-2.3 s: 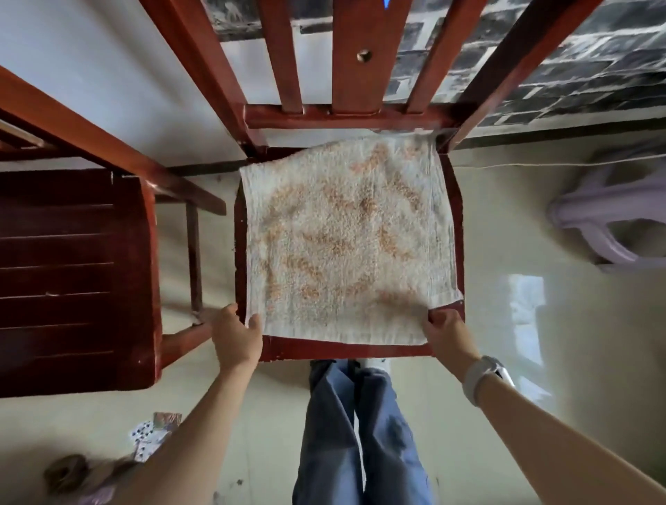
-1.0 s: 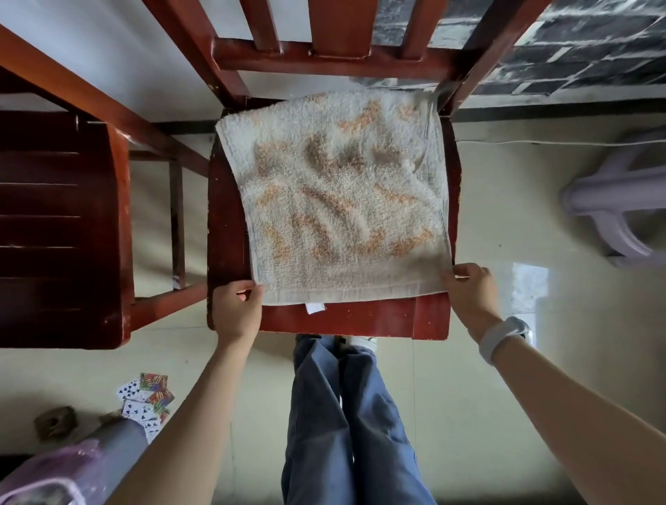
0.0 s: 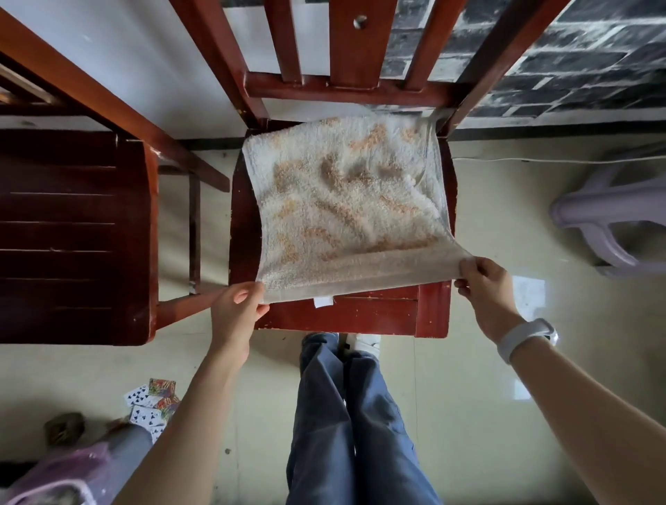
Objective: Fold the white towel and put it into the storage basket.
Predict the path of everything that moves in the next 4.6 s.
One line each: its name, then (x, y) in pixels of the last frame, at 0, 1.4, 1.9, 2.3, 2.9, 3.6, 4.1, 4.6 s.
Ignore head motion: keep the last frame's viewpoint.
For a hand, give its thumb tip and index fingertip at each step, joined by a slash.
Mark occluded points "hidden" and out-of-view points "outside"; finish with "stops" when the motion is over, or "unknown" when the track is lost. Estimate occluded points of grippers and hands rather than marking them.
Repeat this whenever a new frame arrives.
white towel with orange leaf pattern: (351, 210) hidden hidden hidden hidden (372, 446) (335, 297) (340, 225)

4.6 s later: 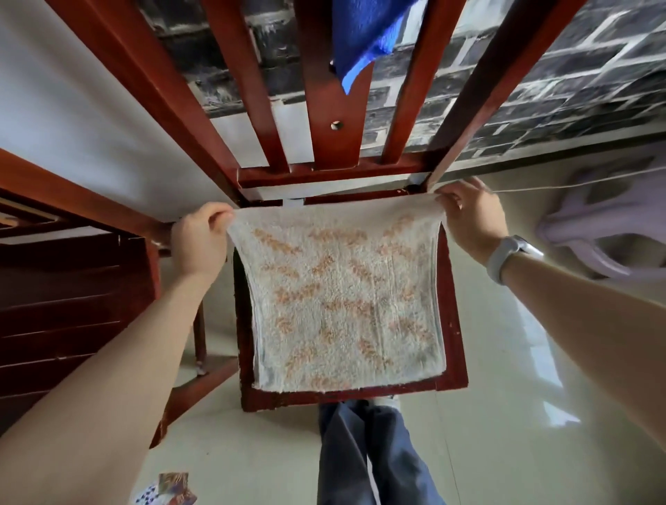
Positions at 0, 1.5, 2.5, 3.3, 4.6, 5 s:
white towel with orange leaf pattern: (343, 295) (345, 320) (343, 315) (344, 318) (294, 325) (285, 329)
left hand: (222, 209)/(228, 206) (256, 370)/(257, 375) (333, 322)/(308, 279) (318, 342)/(296, 307) (267, 344)/(275, 361) (245, 357)/(251, 359)
right hand: (444, 192)/(437, 189) (447, 357)/(448, 358) (358, 314)/(353, 281) (428, 307)/(434, 316) (298, 276)/(306, 266) (268, 283)/(274, 271)

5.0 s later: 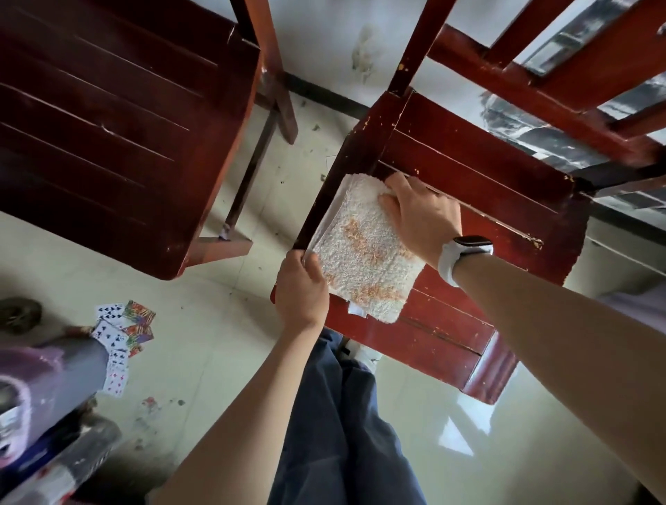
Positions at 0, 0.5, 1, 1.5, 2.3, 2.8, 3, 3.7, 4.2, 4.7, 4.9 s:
white towel with orange leaf pattern: (365, 248) (380, 248) (367, 250) (371, 255) (410, 267) (521, 392) outside outside outside outside outside
left hand: (307, 251)/(308, 256) (360, 243)/(365, 204) (357, 245)/(353, 199) (376, 215)/(378, 186) (403, 233)/(399, 227) (594, 377)/(565, 308) outside unknown
right hand: (383, 188)/(390, 179) (420, 258)/(414, 220) (384, 257)/(389, 222) (403, 322)/(391, 298) (460, 285)/(471, 296) (645, 468)/(627, 454) outside unknown

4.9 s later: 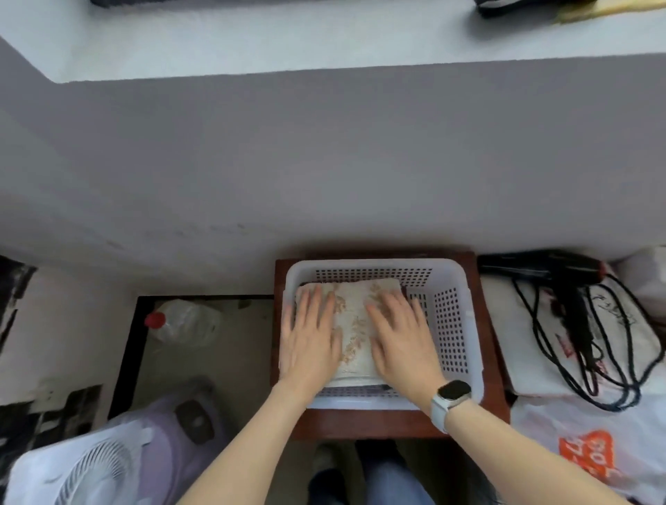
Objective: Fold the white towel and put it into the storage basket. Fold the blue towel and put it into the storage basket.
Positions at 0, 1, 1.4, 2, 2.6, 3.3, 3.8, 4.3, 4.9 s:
white towel with orange leaf pattern: (352, 331) (331, 330) (331, 330) hidden hidden hidden hidden hidden hidden
left hand: (339, 332)/(328, 295) (233, 356)/(221, 334) outside unknown
right hand: (373, 340)/(371, 300) (296, 325)/(295, 316) outside unknown

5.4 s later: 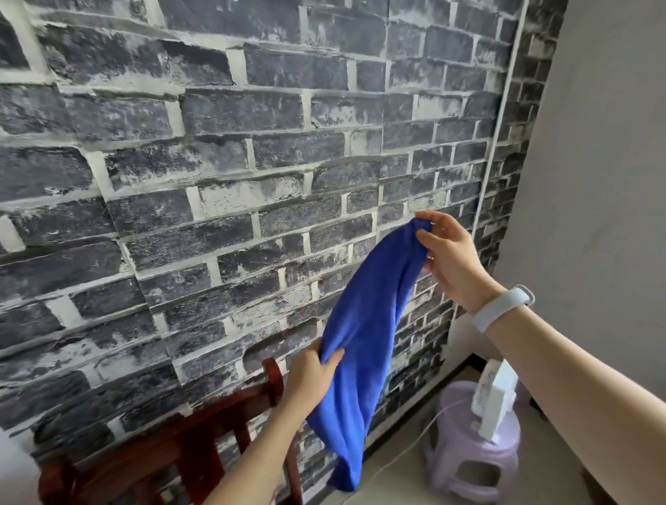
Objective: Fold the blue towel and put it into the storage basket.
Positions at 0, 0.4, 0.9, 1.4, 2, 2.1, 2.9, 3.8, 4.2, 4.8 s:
blue towel: (364, 338) (333, 376) (359, 369) (354, 435) outside outside outside outside outside outside
left hand: (337, 347)/(334, 341) (308, 345)/(293, 337) (268, 332)/(263, 323) (261, 415)/(271, 378) outside outside outside outside outside outside
right hand: (419, 235)/(414, 218) (455, 284)/(451, 273) (445, 289)/(437, 283) (453, 345)/(441, 334) outside outside outside outside outside outside

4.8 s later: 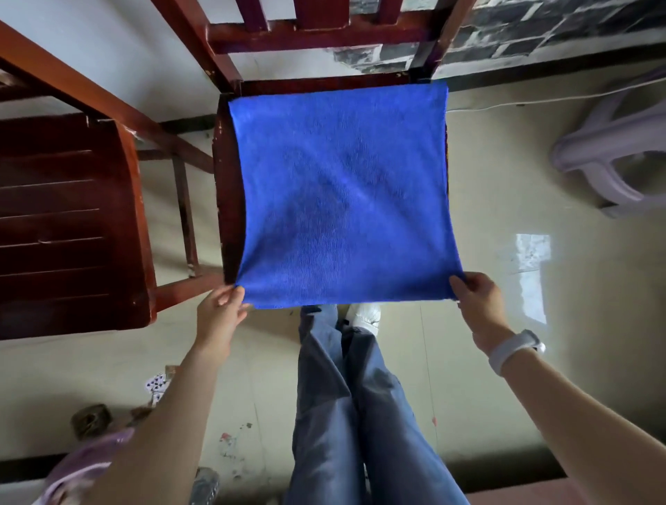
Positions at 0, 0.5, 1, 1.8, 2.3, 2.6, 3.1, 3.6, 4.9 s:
blue towel: (347, 198) (342, 195) (341, 190) (375, 198) (382, 313) (367, 328) (371, 386) (325, 235) (329, 220)
left hand: (241, 287)/(243, 284) (255, 295)/(256, 296) (228, 268)/(226, 272) (111, 226)/(104, 170) (122, 295)/(123, 264) (98, 325)/(109, 296) (62, 379)/(65, 354) (131, 169)/(139, 160) (209, 269)/(218, 261)
right hand: (452, 278)/(450, 279) (438, 293)/(436, 297) (472, 264)/(469, 260) outside outside outside/(657, 284) outside (525, 144)/(511, 137) (451, 248)/(447, 241)

